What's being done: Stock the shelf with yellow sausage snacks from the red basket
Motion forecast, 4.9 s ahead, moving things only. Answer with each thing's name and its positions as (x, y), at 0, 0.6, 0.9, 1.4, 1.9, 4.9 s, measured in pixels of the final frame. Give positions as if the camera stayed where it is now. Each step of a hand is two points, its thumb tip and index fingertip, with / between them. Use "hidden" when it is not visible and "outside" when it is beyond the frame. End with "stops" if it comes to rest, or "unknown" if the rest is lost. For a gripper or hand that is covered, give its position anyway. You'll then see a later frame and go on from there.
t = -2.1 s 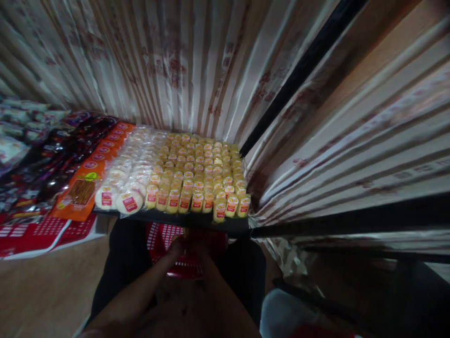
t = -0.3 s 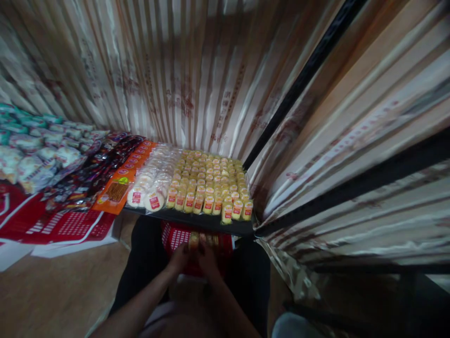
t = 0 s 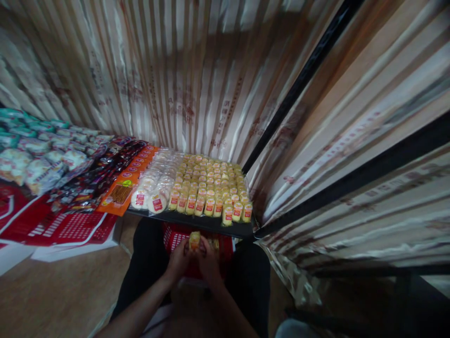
yellow sausage snack with red label: (194, 242) (192, 219) (190, 215) (219, 213) (219, 211) (218, 215)
left hand: (190, 250)/(193, 240) (188, 225)/(189, 216) (185, 221)/(185, 214) (212, 220)/(214, 218) (215, 217)/(214, 217) (186, 245)/(189, 239)

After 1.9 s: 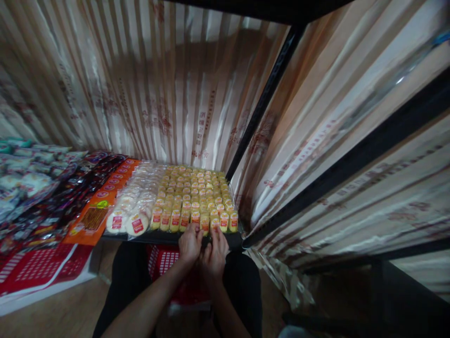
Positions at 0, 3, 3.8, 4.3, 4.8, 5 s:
yellow sausage snack with red label: hidden (179, 261) (186, 262) (184, 262) (191, 236) (193, 231)
left hand: (200, 231)/(200, 231) (173, 265)/(176, 257) (178, 269)/(175, 253) (179, 261)/(180, 250) (187, 233)/(191, 226) (191, 228)/(196, 221)

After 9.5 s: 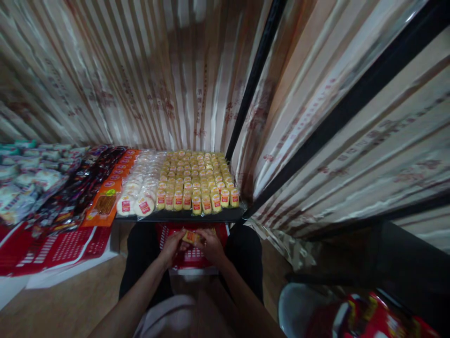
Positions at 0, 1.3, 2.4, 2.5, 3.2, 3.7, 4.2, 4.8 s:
yellow sausage snack with red label: (192, 238) (224, 210) (222, 202) stops
left hand: (187, 229)/(188, 235) (220, 222)/(222, 214) (226, 215)/(228, 211) (226, 215)/(228, 211) (223, 216)/(227, 211) (224, 217)/(228, 212) (225, 213)/(228, 211) (226, 214)/(229, 211)
right hand: (198, 243)/(195, 232) (229, 215)/(230, 206) (229, 212)/(229, 199) (228, 211)/(228, 199) (227, 216)/(230, 202) stops

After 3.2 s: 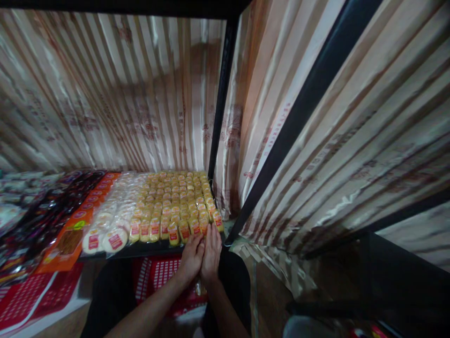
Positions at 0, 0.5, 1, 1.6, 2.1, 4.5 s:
left hand: (202, 244)/(207, 237) (203, 245)/(208, 238) (204, 240)/(208, 237) (205, 241)/(209, 236) (204, 243)/(210, 239) (169, 280)/(169, 278)
right hand: (207, 243)/(210, 226) (208, 245)/(213, 228) (209, 238)/(214, 222) (210, 241)/(213, 224) (211, 242)/(213, 225) (176, 275)/(172, 271)

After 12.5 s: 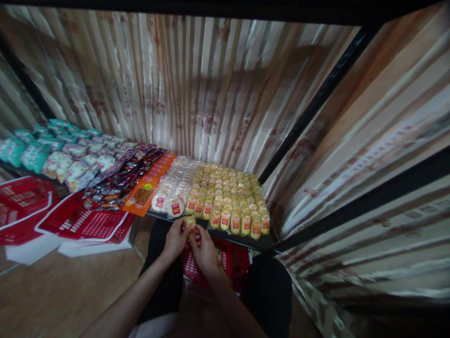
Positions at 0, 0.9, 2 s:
yellow sausage snack with red label: (189, 223) (200, 215) (206, 218)
left hand: (187, 228)/(188, 223) (203, 216)/(203, 210) (205, 220)/(206, 213)
right hand: (194, 236)/(194, 226) (213, 238)/(217, 223) (213, 241)/(214, 225)

